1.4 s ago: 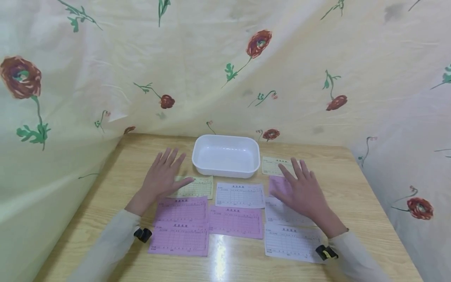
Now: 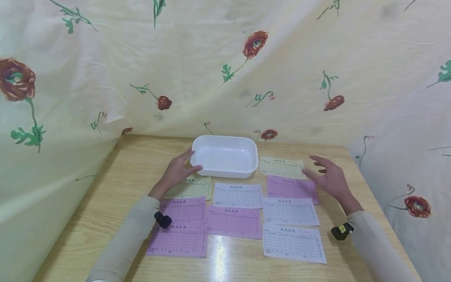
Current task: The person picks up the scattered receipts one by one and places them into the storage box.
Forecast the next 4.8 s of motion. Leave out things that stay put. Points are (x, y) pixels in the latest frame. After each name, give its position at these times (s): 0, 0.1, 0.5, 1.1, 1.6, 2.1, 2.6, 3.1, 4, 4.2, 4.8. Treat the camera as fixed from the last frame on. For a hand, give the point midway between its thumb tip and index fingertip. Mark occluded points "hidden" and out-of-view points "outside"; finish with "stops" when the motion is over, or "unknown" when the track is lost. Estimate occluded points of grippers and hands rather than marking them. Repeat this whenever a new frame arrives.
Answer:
pale yellow receipt: (283, 167) (283, 167) (283, 167) (283, 167) (282, 167) (284, 166) (287, 165) (288, 154) (262, 139) (253, 137) (235, 138)
right hand: (314, 163) (314, 163) (311, 159) (308, 161) (308, 164) (310, 162) (313, 161) (318, 154) (292, 139) (283, 137) (264, 137)

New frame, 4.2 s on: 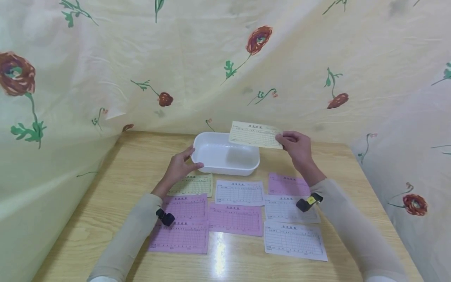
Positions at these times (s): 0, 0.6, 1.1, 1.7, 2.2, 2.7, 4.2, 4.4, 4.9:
pale yellow receipt: (256, 135) (237, 136) (227, 142) (220, 149) (217, 154) (220, 159) stops
right hand: (285, 135) (266, 135) (254, 139) (244, 144) (240, 148) (243, 145) (319, 164) (323, 171) (325, 180)

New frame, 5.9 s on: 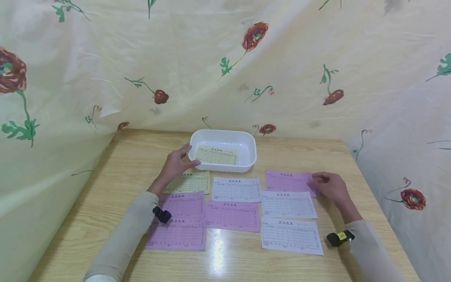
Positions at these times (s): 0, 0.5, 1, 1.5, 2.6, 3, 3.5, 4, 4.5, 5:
pink receipt: (290, 182) (292, 179) (290, 165) (278, 144) (232, 136) (221, 142) (217, 148) (213, 152) (216, 156) (216, 156)
right hand: (318, 180) (319, 173) (320, 161) (309, 143) (259, 133) (248, 138) (241, 143) (236, 145) (239, 144) (257, 137)

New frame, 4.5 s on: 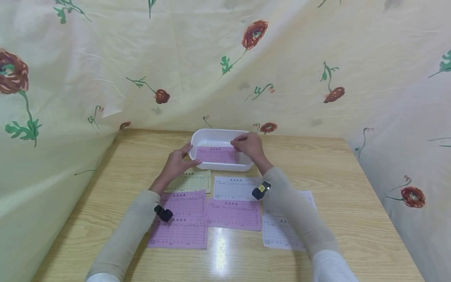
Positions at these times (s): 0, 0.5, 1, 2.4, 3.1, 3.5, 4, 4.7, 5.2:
white receipt: (308, 201) (308, 201) (308, 201) (308, 201) (290, 203) (290, 203) (292, 199) (300, 186) (297, 173)
right hand: (240, 143) (257, 135) (275, 146) (320, 192) (317, 196) (317, 198) (320, 197) (332, 182) (330, 170)

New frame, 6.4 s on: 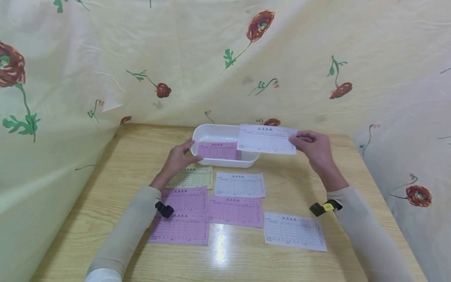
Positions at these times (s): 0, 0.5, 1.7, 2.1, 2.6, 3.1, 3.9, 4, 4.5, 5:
white receipt: (267, 139) (251, 134) (220, 139) (217, 144) (215, 148) (219, 150) stops
right hand: (300, 137) (282, 129) (246, 133) (242, 137) (242, 138) (253, 130) (288, 149) (293, 154) (314, 181) (325, 202)

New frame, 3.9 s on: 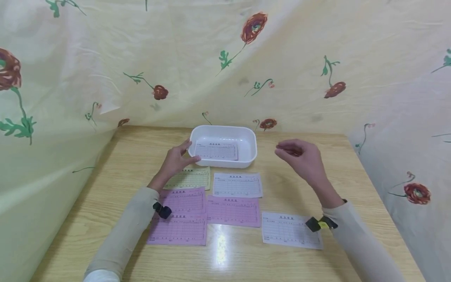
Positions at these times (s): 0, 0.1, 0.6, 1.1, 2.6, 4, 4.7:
white receipt: (291, 231) (291, 231) (291, 231) (291, 231) (291, 230) (292, 204) (275, 168)
right hand: (284, 148) (289, 153) (310, 180) (322, 200) (321, 220) (333, 199) (319, 167)

